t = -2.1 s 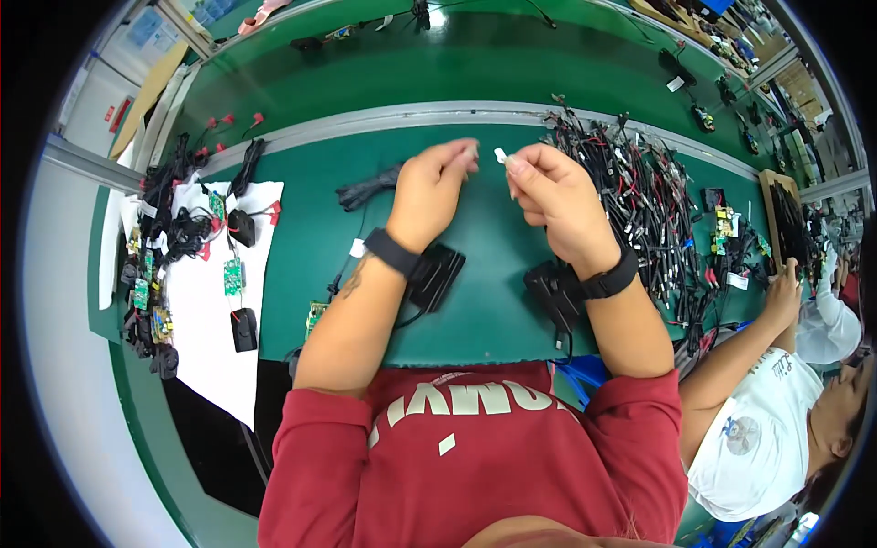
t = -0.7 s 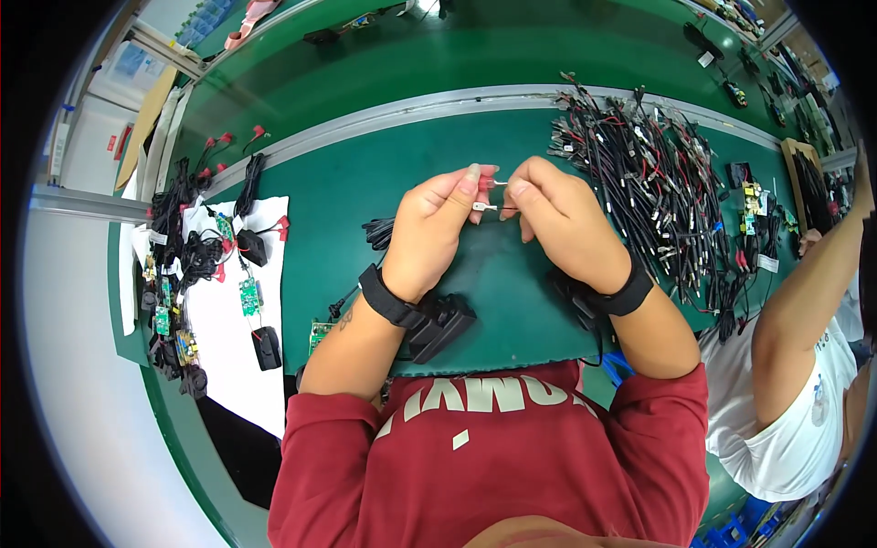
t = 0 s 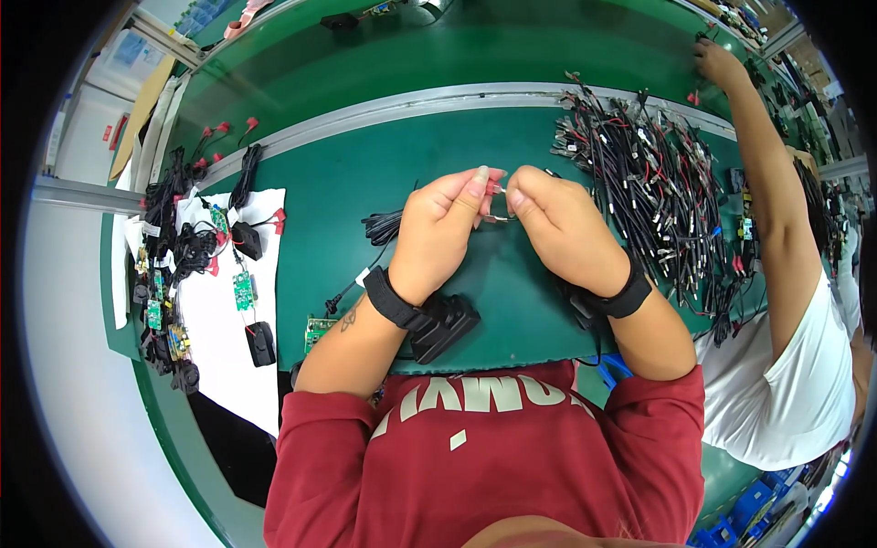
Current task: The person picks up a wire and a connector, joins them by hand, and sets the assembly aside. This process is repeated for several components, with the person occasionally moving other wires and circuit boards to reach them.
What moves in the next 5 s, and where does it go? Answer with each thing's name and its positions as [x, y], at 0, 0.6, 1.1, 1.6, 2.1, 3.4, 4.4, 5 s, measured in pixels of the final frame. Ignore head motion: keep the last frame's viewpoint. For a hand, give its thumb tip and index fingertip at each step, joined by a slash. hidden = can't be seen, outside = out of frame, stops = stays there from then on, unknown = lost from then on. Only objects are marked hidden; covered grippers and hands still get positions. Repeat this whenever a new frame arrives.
short black cable with spade terminals: [504, 208] [496, 211] [515, 198] [511, 193] [501, 199] [525, 197] [521, 200] [520, 209]
left hand: [486, 179]/[505, 182] [488, 183]/[503, 183] [474, 169]/[482, 156] [488, 182]/[495, 177] [480, 183]/[488, 192] [487, 184]/[492, 191] [477, 177]/[488, 184] [494, 192]/[500, 200]
right hand: [519, 193]/[524, 203] [510, 190]/[514, 199] [519, 201]/[518, 192] [526, 175]/[516, 174] [524, 192]/[530, 194] [523, 204]/[526, 177] [526, 186]/[526, 194] [526, 189]/[533, 194]

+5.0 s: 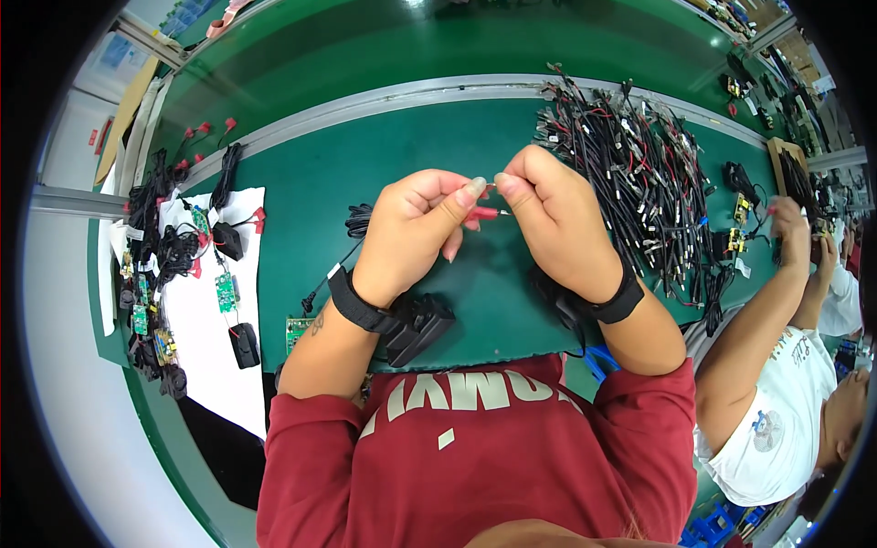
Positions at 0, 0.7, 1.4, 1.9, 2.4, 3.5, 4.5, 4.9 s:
coiled black cord with green circuit board: [359, 219] [366, 216] [411, 29] [314, 5] [314, 5] [314, 5] [314, 5] hidden
short black cable with spade terminals: [503, 203] [502, 186] [464, 58] outside outside outside hidden hidden
coiled black cord with green circuit board: [225, 175] [225, 175] [223, 162] [222, 155] [263, 96] [402, 266] [396, 278] [398, 276]
short black cable with spade terminals: hidden hidden hidden hidden hidden [582, 241] [543, 234] [489, 236]
left hand: [473, 184]/[480, 193] [478, 179]/[486, 185] [190, 187]/[184, 157] [203, 163]/[202, 154] [209, 133]/[235, 111] [457, 187]/[439, 177] [409, 185]/[446, 189] [394, 179]/[432, 192]
right hand: [506, 181]/[514, 186] [490, 173]/[499, 181] outside [378, 66]/[361, 49] [261, 240]/[281, 195] [583, 113]/[577, 75] [517, 191]/[515, 200] [485, 189]/[454, 197]

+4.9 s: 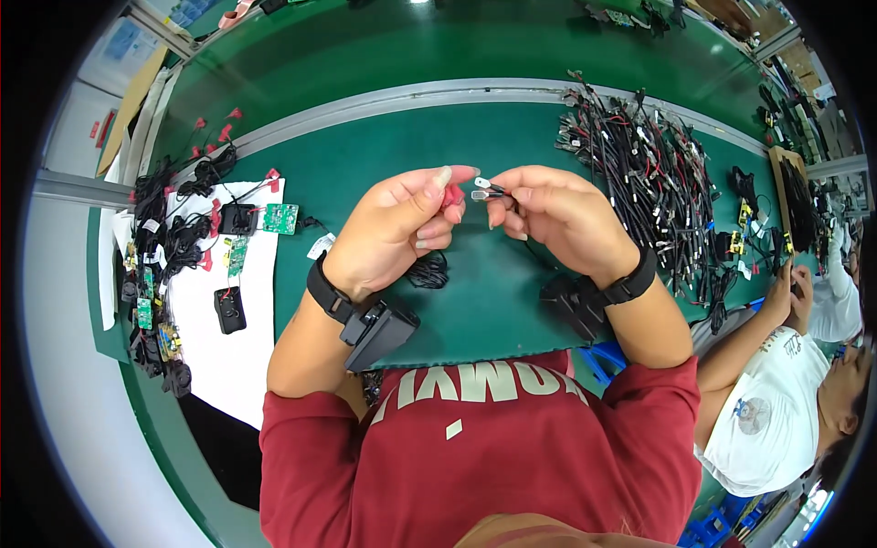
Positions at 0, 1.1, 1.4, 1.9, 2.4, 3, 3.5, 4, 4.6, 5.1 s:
coiled black cord with green circuit board: [428, 270] [435, 273] [431, 273] [424, 276] [363, 255] [369, 257] [365, 250] [369, 249] [368, 249] [374, 254]
short black cable with spade terminals: [523, 233] [483, 212] [482, 214] [472, 218] [487, 232] [479, 243] [493, 224] [491, 214] [486, 207] [483, 208]
left hand: [436, 173]/[470, 189] [453, 181]/[478, 198] [461, 187]/[485, 202] [460, 188]/[477, 205] [460, 192]/[462, 236] [469, 203]/[472, 237] [435, 170]/[464, 180] [458, 185]/[478, 214] [457, 184]/[481, 210] [454, 190]/[481, 218]
right hand: [522, 188]/[490, 194] [501, 211]/[499, 222] [502, 212]/[505, 220] [493, 214]/[497, 221] [501, 224]/[502, 236] [492, 217]/[492, 234] [501, 221]/[487, 205] [505, 219]/[496, 220] [492, 215]/[499, 219] [494, 209]/[504, 218]

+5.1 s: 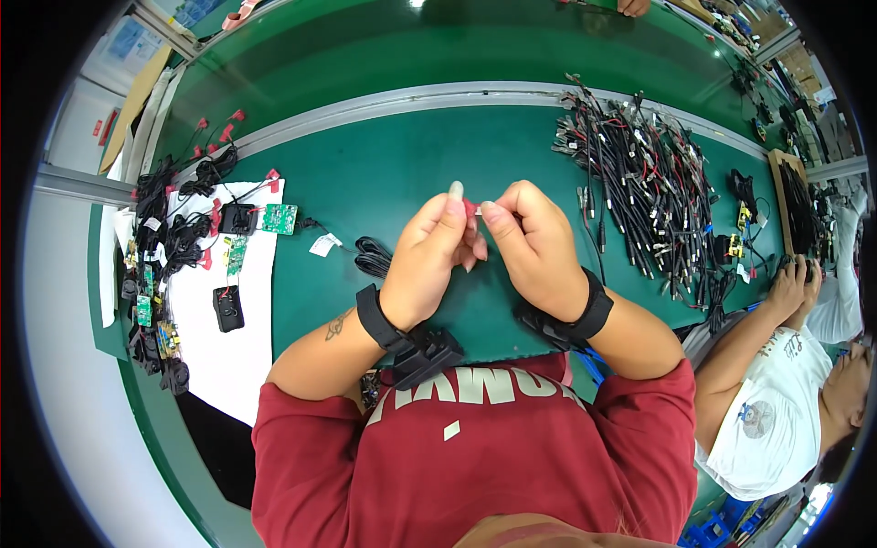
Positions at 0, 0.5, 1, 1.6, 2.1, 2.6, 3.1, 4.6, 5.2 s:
coiled black cord with green circuit board: [373, 256] [377, 258] [378, 261] [416, 216] outside stops
short black cable with spade terminals: [481, 211] [474, 215] [525, 181] [589, 141] outside stops
coiled black cord with yellow circuit board: [215, 167] [215, 167] [215, 167] [215, 167] [225, 153] [430, 217] [423, 225] [401, 266] [383, 194]
short black cable with spade terminals: [593, 241] [593, 241] [593, 241] [593, 241] [593, 241] [593, 241] [599, 257] [513, 250] [496, 188]
left hand: [450, 191]/[477, 219] [449, 198]/[478, 221] [448, 212]/[470, 219] [364, 242]/[371, 189] [232, 141]/[212, 149] [375, 188]/[377, 181] [525, 259]/[520, 248] [440, 167]/[464, 181] [445, 173]/[476, 194]
right hand: [490, 210]/[500, 219] [486, 214]/[493, 227] [473, 221]/[483, 236] [592, 121]/[588, 112] [512, 41]/[499, 11] [511, 249]/[502, 232] [629, 320]/[625, 317] [512, 182]/[485, 182] [492, 192]/[493, 202]

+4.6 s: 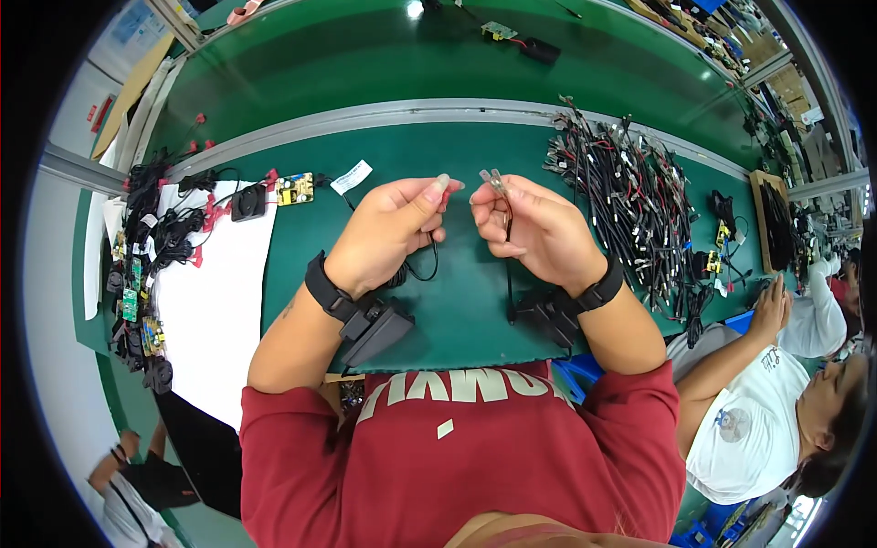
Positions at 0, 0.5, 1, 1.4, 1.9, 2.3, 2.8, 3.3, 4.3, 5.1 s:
coiled black cord with yellow circuit board: [397, 273] [383, 203] [385, 207] [383, 213] [378, 199] [381, 200] [381, 207] [391, 236] [368, 1] [368, 1]
short black cable with spade terminals: [508, 260] [495, 203] [491, 208] [474, 215] [470, 209] [491, 193] [478, 208] [487, 98] outside [481, 7]
left hand: [441, 180]/[461, 194] [445, 186]/[472, 207] [454, 197]/[476, 220] [448, 203]/[456, 231] [427, 177]/[460, 183] [436, 191]/[470, 197] [441, 195]/[470, 211] [446, 198]/[481, 210] [229, 54]/[231, 32] [289, 118]/[309, 77]
right hand: [508, 197]/[481, 196] [488, 206]/[488, 215] [487, 209]/[497, 216] [471, 221]/[480, 229] [481, 208]/[483, 208] [501, 189]/[506, 191] [483, 208]/[494, 211] [477, 206]/[489, 208] outside [583, 175]/[595, 168]

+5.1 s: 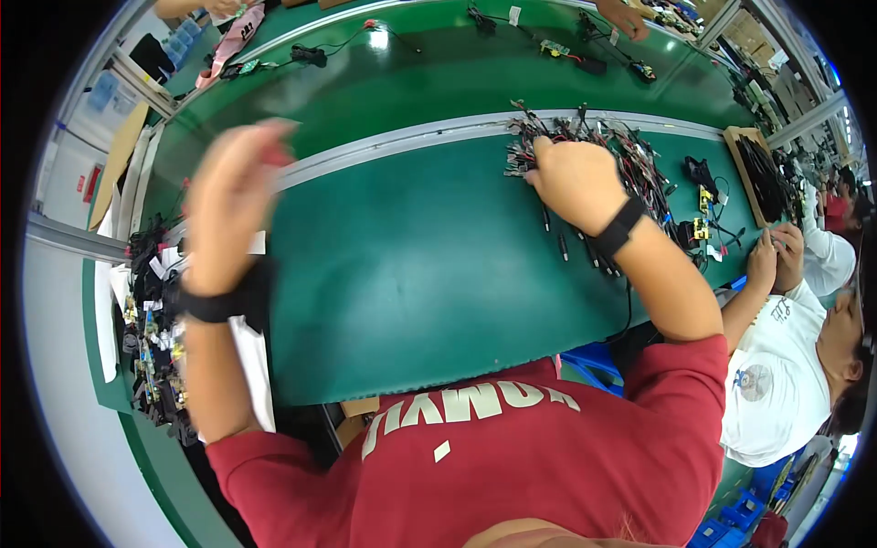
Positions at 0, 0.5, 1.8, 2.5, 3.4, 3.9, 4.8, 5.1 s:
coiled black cord with yellow circuit board: hidden [301, 300] [303, 298] [312, 296] stops
short black cable with spade terminals: hidden [512, 211] [533, 230] [474, 220] [464, 227] [459, 235] [456, 240] [467, 236]
short black cable with spade terminals: hidden [486, 218] [463, 200] stops
left hand: [259, 177]/[269, 139] [444, 219]/[447, 195] [429, 199]/[451, 208] [426, 200]/[452, 208] [427, 204]/[454, 214] [431, 206]/[458, 217] [429, 211]/[454, 221] [438, 214]/[455, 231]
right hand: [543, 173]/[554, 164] [535, 219]/[533, 197] [493, 174]/[489, 178] [463, 221]/[468, 218] [472, 227]/[472, 223] [471, 234]/[473, 230] [464, 234]/[463, 230] [469, 231]/[471, 230]

